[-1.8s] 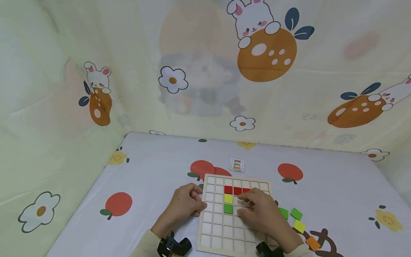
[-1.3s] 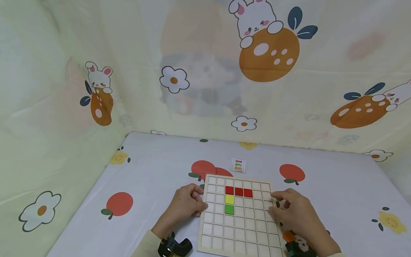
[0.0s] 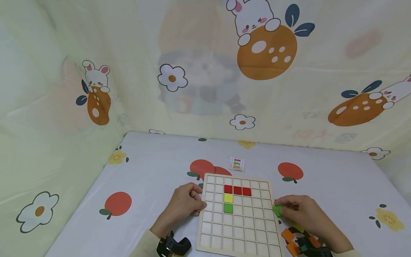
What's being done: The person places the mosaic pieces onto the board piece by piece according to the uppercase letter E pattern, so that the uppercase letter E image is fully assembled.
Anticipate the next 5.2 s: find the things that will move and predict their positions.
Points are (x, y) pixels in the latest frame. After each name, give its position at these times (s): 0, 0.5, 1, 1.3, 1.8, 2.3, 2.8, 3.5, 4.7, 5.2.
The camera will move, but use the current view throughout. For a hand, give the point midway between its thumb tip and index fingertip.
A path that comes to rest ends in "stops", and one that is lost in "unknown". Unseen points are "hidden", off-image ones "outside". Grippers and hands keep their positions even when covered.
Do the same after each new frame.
green square mosaic tile: (278, 211) (277, 210) (263, 206) (252, 206) (242, 208) (239, 208) stops
right hand: (281, 205) (279, 209) (265, 206) (255, 206) (246, 207) (243, 208) (243, 208) (243, 207) (293, 205) (291, 206)

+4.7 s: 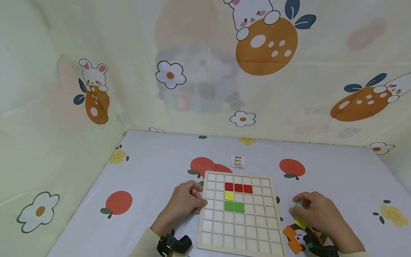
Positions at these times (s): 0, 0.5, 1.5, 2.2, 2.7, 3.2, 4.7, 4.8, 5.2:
green square mosaic tile: (297, 208) (293, 207) (281, 205) (282, 205) (282, 206) (279, 204) (249, 208) stops
right hand: (294, 202) (293, 203) (285, 203) (285, 204) (286, 204) (282, 200) (255, 203) stops

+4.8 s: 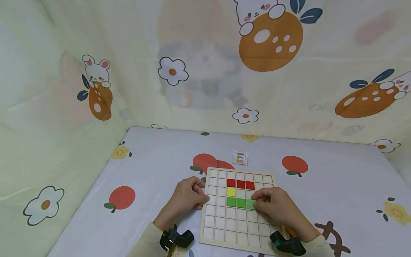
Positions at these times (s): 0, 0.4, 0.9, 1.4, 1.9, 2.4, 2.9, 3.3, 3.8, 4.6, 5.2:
yellow square mosaic tile: (302, 222) (302, 222) (302, 222) (302, 222) (304, 219) (296, 214) (291, 210) (271, 208) (247, 210) (234, 212) (233, 211)
right hand: (257, 200) (257, 201) (258, 200) (294, 202) (301, 218) (297, 208) (293, 209) (274, 208) (251, 210) (238, 212) (237, 212)

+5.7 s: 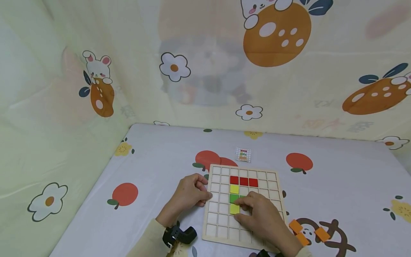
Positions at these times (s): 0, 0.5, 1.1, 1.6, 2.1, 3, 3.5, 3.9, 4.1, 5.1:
orange square mosaic tile: (295, 226) (295, 226) (295, 226) (295, 226) (295, 226) (295, 226) (294, 223) (291, 220) (292, 219) (289, 215)
right hand: (239, 209) (239, 208) (242, 208) (242, 209) (259, 205) (294, 223) (294, 216) stops

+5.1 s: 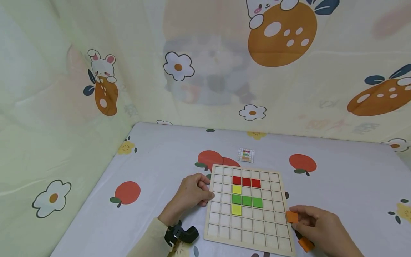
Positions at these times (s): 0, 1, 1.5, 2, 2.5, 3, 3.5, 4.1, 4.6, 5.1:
orange square mosaic tile: (292, 216) (251, 219) (240, 220) (239, 221) stops
right hand: (295, 214) (254, 218) (243, 220) (242, 221) (241, 220) (241, 219) (242, 221) (242, 221) (253, 217) (294, 225)

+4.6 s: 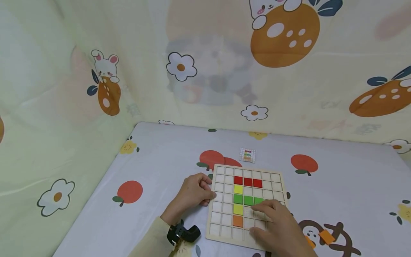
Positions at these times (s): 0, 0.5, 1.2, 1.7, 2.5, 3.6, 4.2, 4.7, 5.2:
orange square mosaic tile: (310, 243) (310, 243) (309, 247) (301, 242) (292, 231) (252, 222) stops
right hand: (254, 217) (295, 225) (307, 240) (302, 237) (293, 230) (254, 221) stops

